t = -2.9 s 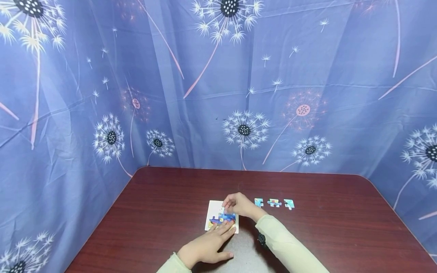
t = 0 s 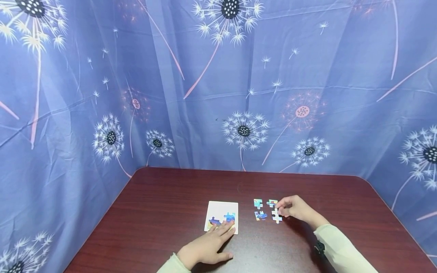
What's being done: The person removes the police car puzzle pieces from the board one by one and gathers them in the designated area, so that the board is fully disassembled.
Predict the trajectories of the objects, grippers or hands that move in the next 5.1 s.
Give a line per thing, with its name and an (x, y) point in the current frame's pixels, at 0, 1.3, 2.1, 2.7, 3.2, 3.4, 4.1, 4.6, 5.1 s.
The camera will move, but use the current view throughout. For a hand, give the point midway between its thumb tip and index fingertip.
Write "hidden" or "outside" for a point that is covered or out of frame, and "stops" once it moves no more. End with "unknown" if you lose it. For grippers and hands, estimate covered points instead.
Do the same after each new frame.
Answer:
light blue side puzzle piece: (231, 217) (231, 217) (230, 216) (230, 216) (231, 215) (235, 211) (264, 205) (283, 207) (293, 217)
right hand: (279, 211) (254, 206) (233, 215) (233, 216) (235, 211) (238, 207) (268, 202) (286, 204) (295, 213)

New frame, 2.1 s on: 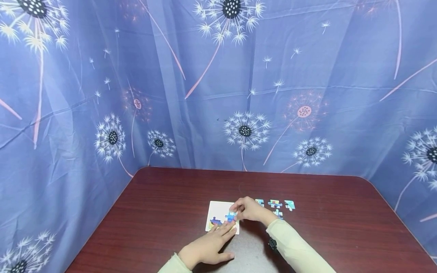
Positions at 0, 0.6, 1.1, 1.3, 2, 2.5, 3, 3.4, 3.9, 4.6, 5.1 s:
light blue side puzzle piece: (231, 216) (231, 216) (232, 215) (236, 212) (265, 205) (284, 208) (294, 218) stops
right hand: (235, 215) (234, 216) (236, 211) (239, 207) (269, 202) (287, 204) (297, 214) (296, 215) (296, 216) (280, 203) (240, 204)

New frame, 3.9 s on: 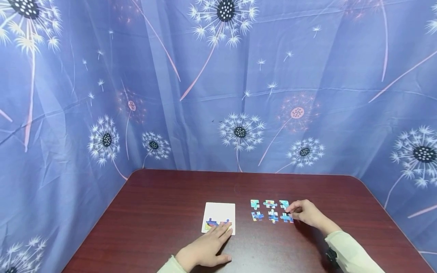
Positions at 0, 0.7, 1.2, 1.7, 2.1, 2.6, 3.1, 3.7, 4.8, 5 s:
purple and yellow corner puzzle piece: (210, 224) (210, 224) (210, 224) (210, 224) (210, 223) (210, 223) (210, 220) (220, 210) (254, 221) (257, 224)
right hand: (291, 215) (275, 202) (236, 205) (217, 216) (214, 220) (213, 220) (214, 217) (223, 206) (257, 215) (261, 220)

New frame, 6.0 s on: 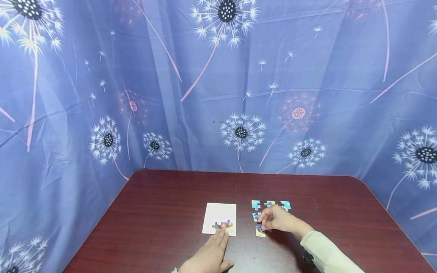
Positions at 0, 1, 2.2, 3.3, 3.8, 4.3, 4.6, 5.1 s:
blue, red and yellow edge puzzle piece: (219, 225) (219, 225) (220, 225) (223, 218) (245, 212) (266, 218) (273, 226) (275, 231)
right hand: (263, 226) (230, 214) (220, 223) (227, 214) (247, 208) (268, 213) (274, 222) (276, 228)

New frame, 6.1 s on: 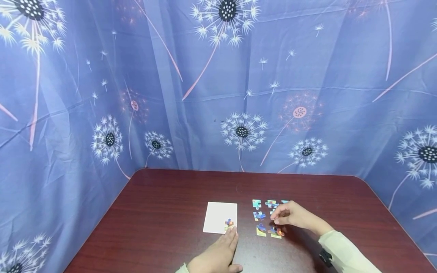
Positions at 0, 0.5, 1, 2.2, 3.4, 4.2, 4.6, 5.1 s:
orange and yellow corner puzzle piece: (229, 224) (229, 224) (229, 224) (230, 225) (237, 221) (274, 215) (291, 224) (292, 231)
left hand: (243, 251) (230, 232) (217, 218) unknown
right hand: (275, 221) (259, 213) (240, 215) (233, 226) (240, 215) (276, 211) (292, 219) (295, 227)

